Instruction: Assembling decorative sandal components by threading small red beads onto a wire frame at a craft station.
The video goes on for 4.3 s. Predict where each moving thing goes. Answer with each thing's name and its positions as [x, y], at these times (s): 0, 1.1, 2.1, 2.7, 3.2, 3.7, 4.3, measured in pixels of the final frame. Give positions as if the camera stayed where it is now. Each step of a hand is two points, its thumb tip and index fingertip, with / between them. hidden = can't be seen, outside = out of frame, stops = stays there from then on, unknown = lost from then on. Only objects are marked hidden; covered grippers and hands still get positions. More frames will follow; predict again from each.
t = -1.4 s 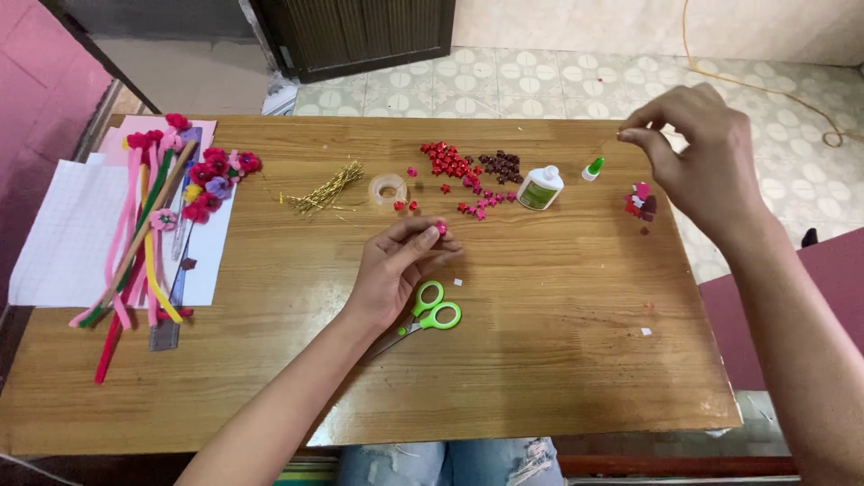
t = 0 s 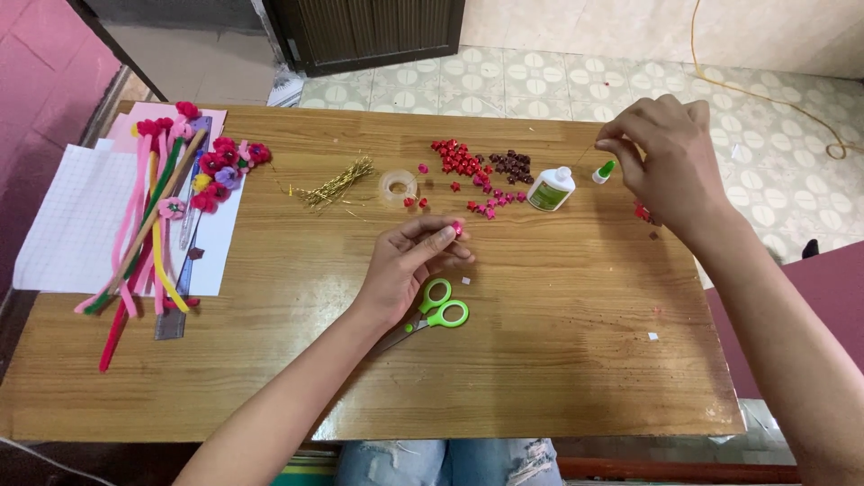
thin gold wire pin: [583, 154] [570, 166] hidden [514, 229] [490, 252] stops
right hand: [604, 138]/[604, 145] [579, 161]/[586, 162] [610, 142]/[609, 152] [531, 227]/[533, 229] [502, 252]/[507, 251] stops

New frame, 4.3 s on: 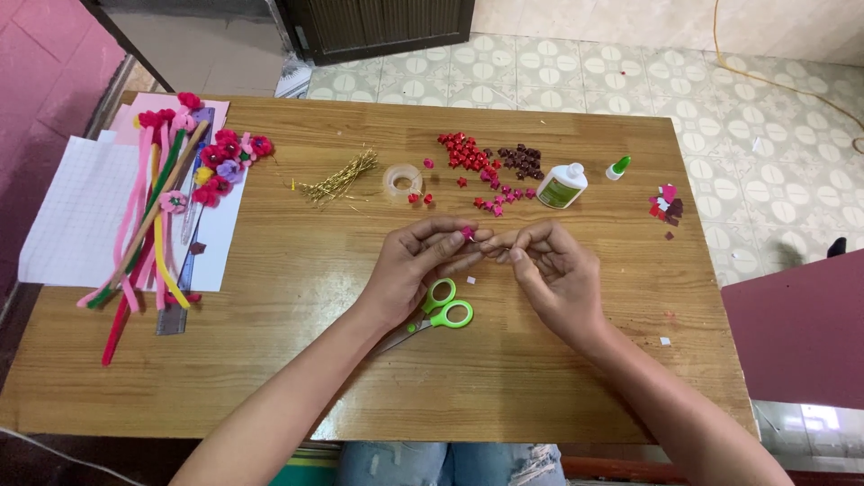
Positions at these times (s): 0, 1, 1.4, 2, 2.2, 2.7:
pink star-shaped bead: [467, 234] [475, 240] [481, 248] [479, 248] [481, 246] [475, 240]
left hand: [459, 237]/[470, 223] [468, 246]/[476, 233] [476, 252]/[485, 242] [475, 251]/[481, 242] [478, 254]/[483, 241] [468, 247]/[474, 234]
right hand: [512, 249]/[515, 250] [489, 248]/[489, 240] [498, 249]/[497, 248] [491, 249]/[490, 247] [492, 248]/[493, 249] [486, 252]/[489, 235]

